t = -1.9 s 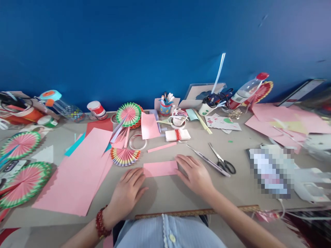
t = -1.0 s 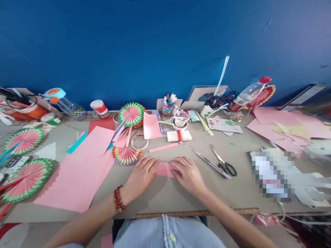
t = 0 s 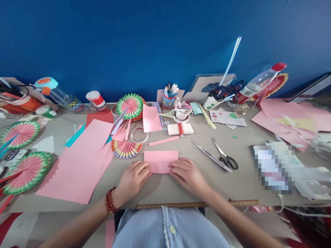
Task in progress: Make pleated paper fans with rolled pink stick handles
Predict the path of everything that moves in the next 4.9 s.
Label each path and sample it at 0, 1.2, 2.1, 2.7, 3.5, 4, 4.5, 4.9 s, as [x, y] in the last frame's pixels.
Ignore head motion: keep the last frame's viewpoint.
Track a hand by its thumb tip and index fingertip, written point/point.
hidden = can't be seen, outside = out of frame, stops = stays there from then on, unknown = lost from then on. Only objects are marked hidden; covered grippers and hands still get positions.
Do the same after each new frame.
pink paper piece for a fan handle: [161, 162] [162, 155] [162, 156] [162, 156] [162, 156] [162, 155] [162, 156] [166, 167]
left hand: [149, 172]/[151, 172] [164, 197]/[165, 168] [165, 198]/[166, 170] [165, 199]/[166, 168] [168, 200]/[166, 166] [168, 196]/[166, 165] [150, 185]/[147, 162] [150, 179]/[149, 162]
right hand: [173, 173]/[170, 174] [172, 160]/[170, 162] [172, 161]/[172, 163] [175, 160]/[173, 160] [183, 173]/[176, 169] [172, 174]/[166, 166] [177, 170]/[171, 165] [176, 161]/[168, 153]

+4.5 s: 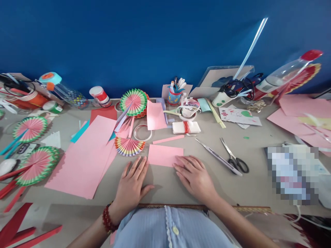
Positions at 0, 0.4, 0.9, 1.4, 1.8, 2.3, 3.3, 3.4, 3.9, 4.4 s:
pink paper piece for a fan handle: [166, 156] [170, 167] [171, 163] [165, 167] [164, 165] [165, 165] stops
left hand: [153, 184]/[150, 161] [153, 178]/[153, 161] [171, 188]/[172, 169] [153, 172]/[156, 173] [154, 167]/[154, 167] [164, 196]/[167, 178] [166, 201]/[168, 177] [166, 201]/[168, 177] [166, 202]/[169, 178] [169, 204]/[170, 174]
right hand: [182, 170]/[175, 166] [181, 161]/[173, 152] [179, 175]/[171, 174] [176, 174]/[175, 176] [176, 167]/[175, 170] [175, 166]/[176, 170] [175, 166]/[175, 169] [177, 166]/[177, 168] [180, 165]/[183, 170] [180, 165]/[182, 167]

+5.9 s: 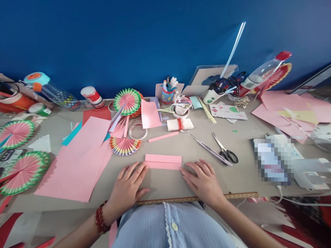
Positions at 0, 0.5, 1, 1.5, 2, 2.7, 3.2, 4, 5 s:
left hand: [149, 186]/[148, 166] [154, 176]/[158, 165] [156, 170]/[158, 165] [156, 168]/[157, 166] [156, 162]/[158, 162] [167, 196]/[166, 170] [167, 200]/[167, 172] stops
right hand: [187, 174]/[181, 169] [185, 172]/[181, 170] [173, 167]/[172, 168] [172, 167]/[171, 167] [173, 163]/[172, 165] [174, 161]/[173, 164] [173, 161]/[173, 164] [174, 161]/[173, 164] [179, 161]/[175, 159]

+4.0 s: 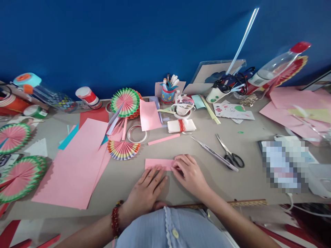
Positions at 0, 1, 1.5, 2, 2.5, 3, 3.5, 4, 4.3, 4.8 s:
pink paper piece for a fan handle: [163, 165] [164, 164] [163, 164] [164, 165] [163, 163] [162, 165] [166, 164] [163, 171] [165, 167] [164, 167]
left hand: [167, 208]/[168, 177] [168, 209]/[168, 177] [168, 208]/[168, 177] [167, 210]/[168, 178] [172, 198]/[170, 169] [146, 191]/[145, 170] [158, 181]/[161, 169] [164, 178]/[169, 165] [157, 169]/[159, 167] [152, 169]/[153, 171]
right hand: [175, 167]/[175, 170] [181, 167]/[177, 164] [174, 179]/[166, 169] [191, 179]/[183, 168] [177, 178]/[169, 166] [177, 177]/[169, 166] [177, 167]/[172, 158] [175, 167]/[169, 159] [173, 170]/[171, 170] [176, 171]/[175, 171]

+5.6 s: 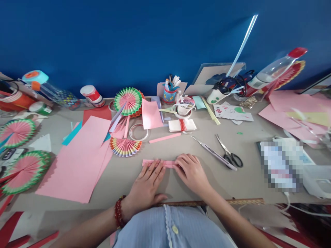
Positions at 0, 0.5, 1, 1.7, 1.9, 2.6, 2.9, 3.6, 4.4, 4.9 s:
left hand: [168, 198]/[166, 168] [168, 199]/[166, 167] [168, 199]/[166, 168] [168, 198]/[166, 167] [169, 197]/[166, 167] [169, 199]/[166, 167] [168, 199]/[166, 167] [165, 196]/[165, 165] [159, 191]/[161, 164] [156, 168]/[158, 165]
right hand: [176, 164]/[176, 166] [176, 164]/[177, 167] [177, 164]/[177, 167] [176, 164]/[177, 167] [177, 164]/[177, 166] [172, 174]/[166, 167] [188, 175]/[180, 169] [172, 177]/[165, 166] [182, 175]/[175, 166] [171, 167]/[170, 167]

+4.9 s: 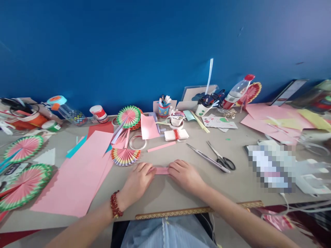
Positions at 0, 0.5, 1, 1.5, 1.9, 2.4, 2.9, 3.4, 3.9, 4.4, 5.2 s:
pink paper piece for a fan handle: [162, 170] [161, 169] [162, 169] [161, 170] [159, 170] [158, 166] [164, 166] [162, 176] [156, 174] [161, 156] [167, 155]
rainbow-edged pleated half fan: [125, 156] [125, 156] [125, 156] [125, 156] [125, 156] [125, 156] [125, 156] [125, 156] [125, 156] [127, 157] [144, 165]
left hand: [154, 175]/[156, 172] [153, 167]/[153, 169] [151, 167]/[152, 170] [152, 168]/[152, 170] [156, 170]/[155, 173] [151, 165]/[149, 170] [161, 166]/[162, 167] [151, 178]/[150, 184] [131, 177]/[131, 183] [129, 165]/[127, 147] [127, 167]/[138, 156]
right hand: [168, 173]/[168, 174] [170, 167]/[173, 169] [177, 166]/[178, 168] [169, 169]/[169, 169] [164, 170]/[164, 171] [161, 166]/[165, 168] [164, 163]/[169, 169] [170, 175]/[176, 177] [175, 171]/[181, 175] [175, 157]/[176, 165] [177, 147]/[174, 148]

